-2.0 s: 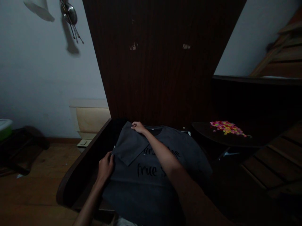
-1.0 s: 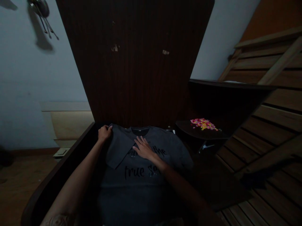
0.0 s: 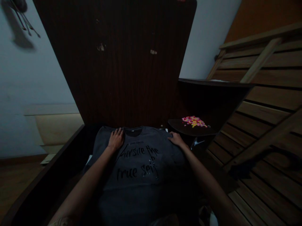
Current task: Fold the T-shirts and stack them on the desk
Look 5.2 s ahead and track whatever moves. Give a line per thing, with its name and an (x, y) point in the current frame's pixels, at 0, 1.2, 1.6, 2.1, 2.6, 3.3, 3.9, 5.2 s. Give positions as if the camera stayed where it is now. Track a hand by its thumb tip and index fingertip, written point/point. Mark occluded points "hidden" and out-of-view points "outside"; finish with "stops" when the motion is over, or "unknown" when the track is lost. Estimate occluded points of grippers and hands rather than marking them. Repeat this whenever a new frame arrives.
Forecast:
left hand: (124, 138)/(125, 132) (145, 137)/(151, 137) (140, 134)/(150, 137) (142, 139)/(147, 140) (152, 145)/(151, 139) (152, 146)/(153, 139) (153, 150)/(155, 140) unknown
right hand: (168, 138)/(167, 135) (152, 144)/(156, 144) (155, 146)/(151, 143) (164, 156)/(161, 147) (173, 152)/(170, 148) (175, 147)/(166, 147) (159, 131)/(155, 132) (152, 150)/(151, 143)

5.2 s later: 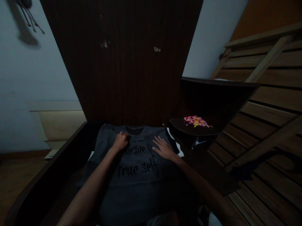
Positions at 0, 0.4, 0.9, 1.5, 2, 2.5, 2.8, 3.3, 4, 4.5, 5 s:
right hand: (153, 149)/(152, 141) (151, 151)/(151, 149) (151, 154)/(149, 150) (145, 147)/(145, 139) (143, 146)/(143, 138) (149, 146)/(146, 143) (162, 149)/(162, 143) (166, 145)/(168, 141) (166, 143)/(169, 143) (163, 134)/(165, 132) (163, 129)/(163, 129)

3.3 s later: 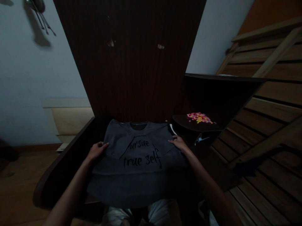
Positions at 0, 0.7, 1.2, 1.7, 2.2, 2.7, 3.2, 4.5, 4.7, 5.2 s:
left hand: (109, 143)/(106, 146) (108, 141)/(105, 145) (108, 141)/(105, 146) (108, 141)/(106, 146) (108, 142)/(106, 146) (108, 142)/(106, 146) (108, 142)/(106, 146) (124, 134)/(121, 126) (123, 136)/(120, 128) (114, 132)/(112, 127)
right hand: (169, 141)/(171, 137) (169, 139)/(172, 139) (166, 131)/(167, 128) (166, 125)/(166, 125) (165, 123)/(164, 123) (167, 125)/(165, 124) (166, 122)/(165, 122) (152, 143)/(151, 135) (155, 141)/(153, 135) (161, 139)/(164, 134)

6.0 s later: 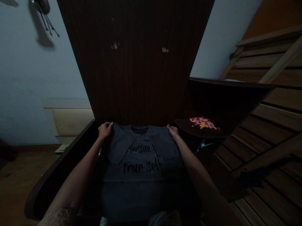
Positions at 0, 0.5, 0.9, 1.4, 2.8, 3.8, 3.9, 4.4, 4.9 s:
left hand: (112, 123)/(112, 125) (121, 122)/(119, 123) (142, 130)/(142, 130) (142, 133)/(142, 131) (126, 125)/(133, 125) (133, 129)/(132, 121) (136, 129)/(133, 120) (136, 139)/(133, 131) (134, 145)/(133, 146)
right hand: (166, 127)/(167, 130) (160, 124)/(162, 125) (143, 130)/(144, 130) (144, 131)/(141, 132) (148, 125)/(145, 122) (152, 129)/(147, 118) (145, 130)/(142, 118) (145, 119)/(145, 120) (156, 112)/(155, 112)

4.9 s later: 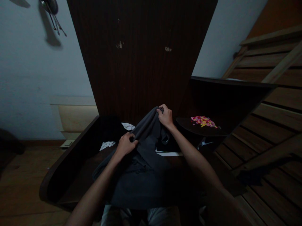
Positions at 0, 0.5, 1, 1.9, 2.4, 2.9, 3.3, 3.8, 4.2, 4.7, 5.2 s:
dark gray printed T-shirt: (143, 159) (138, 150) (138, 152) (139, 150) (139, 150) (140, 151) (139, 144) (142, 157) (142, 158) stops
left hand: (136, 141)/(135, 141) (132, 132)/(131, 134) (133, 143)/(137, 142) (133, 137)/(133, 135) (139, 131)/(136, 130) (132, 146)/(129, 147) (120, 133)/(115, 135) (131, 141)/(134, 140) (132, 142)/(139, 142) (128, 147)/(130, 146) (122, 151)/(120, 152)
right hand: (157, 109)/(157, 110) (164, 105)/(164, 105) (174, 108)/(174, 109) (176, 108)/(177, 109) (176, 110)/(177, 112) (179, 109)/(179, 110) (185, 111)/(186, 112) (178, 133)/(178, 133) (155, 139)/(151, 135) (142, 139)/(144, 140) (142, 136)/(143, 137)

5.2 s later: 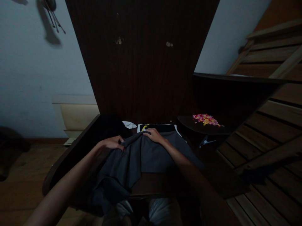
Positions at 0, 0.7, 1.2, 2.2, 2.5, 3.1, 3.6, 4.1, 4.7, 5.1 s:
dark gray printed T-shirt: (141, 156) (140, 149) stops
left hand: (123, 149)/(121, 150) (111, 133)/(106, 135) (112, 130)/(109, 134) (104, 137)/(96, 141) (102, 142)/(100, 146) (110, 148)/(91, 143) (117, 163)/(110, 164) (93, 163)/(93, 156) (91, 156)/(91, 153) (85, 160)/(84, 150)
right hand: (143, 134)/(144, 136) (144, 132)/(145, 134) (145, 135)/(146, 135) (147, 136)/(149, 134) (147, 135)/(149, 135) (147, 135)/(150, 135) (156, 134)/(156, 129) (181, 140)/(184, 141) (183, 143)/(186, 147) (185, 143)/(188, 146)

